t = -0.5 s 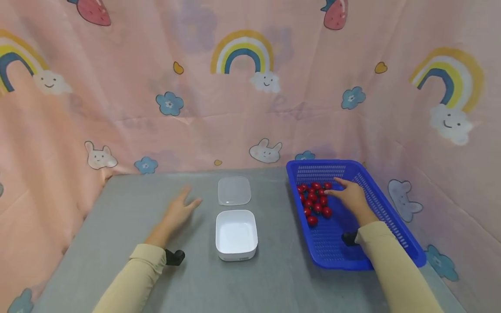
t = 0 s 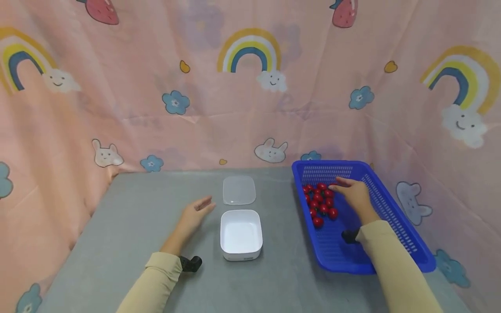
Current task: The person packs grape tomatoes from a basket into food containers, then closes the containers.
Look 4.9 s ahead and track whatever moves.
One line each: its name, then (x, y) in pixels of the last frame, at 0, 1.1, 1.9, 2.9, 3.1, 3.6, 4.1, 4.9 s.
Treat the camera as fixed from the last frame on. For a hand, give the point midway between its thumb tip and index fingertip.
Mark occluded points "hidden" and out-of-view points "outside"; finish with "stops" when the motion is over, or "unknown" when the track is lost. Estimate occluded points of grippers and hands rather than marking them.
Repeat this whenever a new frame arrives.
red grape tomato: (329, 194) (329, 194) (329, 194) (326, 194) (327, 193) (326, 185) (319, 174) (303, 170)
left hand: (221, 199) (234, 210) stops
right hand: (339, 181) (341, 181) (338, 184) (333, 189) (332, 190) (333, 179) (326, 170) (311, 165)

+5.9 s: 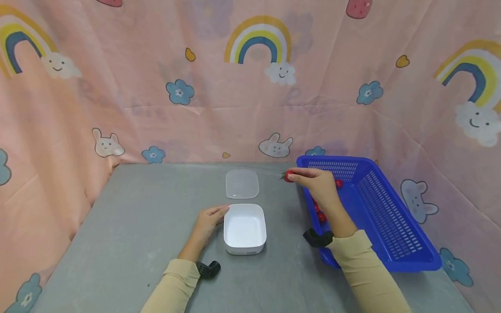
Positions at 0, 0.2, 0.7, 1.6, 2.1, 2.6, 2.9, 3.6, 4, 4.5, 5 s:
red grape tomato: (289, 177) (285, 178) (276, 181) (268, 192) (259, 197) (248, 204) (239, 210) (236, 214) (235, 215) (232, 216) (232, 219)
right hand: (296, 171) (293, 173) (283, 177) (275, 187) (267, 192) (255, 201) (248, 207) (242, 212) (239, 214) (238, 215) (238, 219)

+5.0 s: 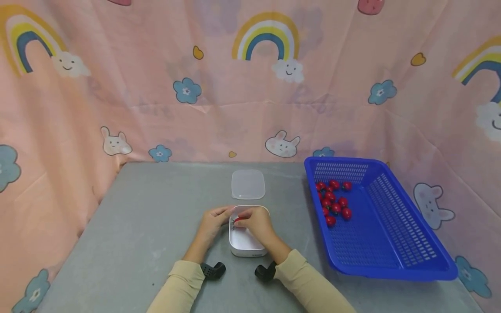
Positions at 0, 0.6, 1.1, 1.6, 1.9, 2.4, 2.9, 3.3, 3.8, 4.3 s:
right hand: (244, 220) (244, 220) (245, 213) (247, 208) (253, 195) (274, 175) (308, 168) (325, 166) (337, 171) (347, 176)

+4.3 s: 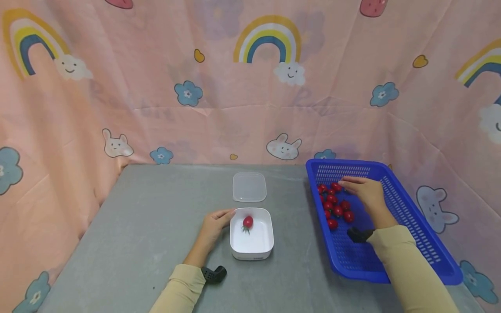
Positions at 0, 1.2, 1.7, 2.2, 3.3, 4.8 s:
red grape tomato: (345, 205) (345, 205) (347, 206) (348, 195) (301, 178) (248, 208)
right hand: (349, 179) (352, 195) (352, 201) (352, 188) (307, 172) (253, 203)

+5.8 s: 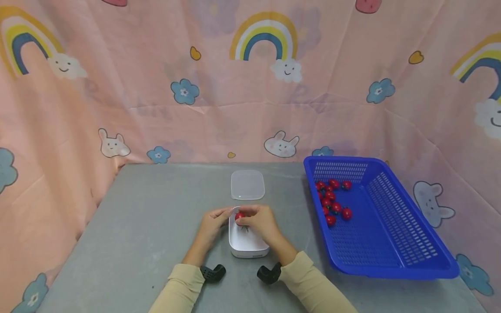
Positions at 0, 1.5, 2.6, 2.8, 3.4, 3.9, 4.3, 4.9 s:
right hand: (245, 214) (245, 209) (322, 160) (330, 162) (338, 171) (340, 180) (339, 185) (338, 188)

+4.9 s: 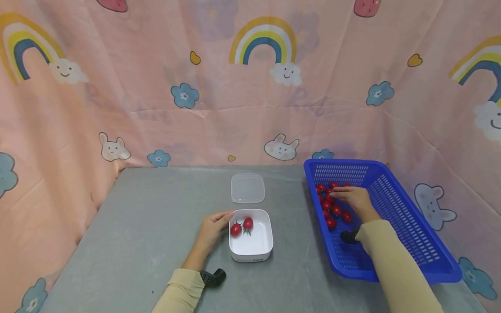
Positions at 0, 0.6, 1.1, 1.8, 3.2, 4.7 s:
red grape tomato: (330, 198) (330, 197) (330, 188) (322, 177) (269, 196) (238, 231)
right hand: (338, 190) (334, 194) (336, 185) (331, 172) (277, 192) (244, 231)

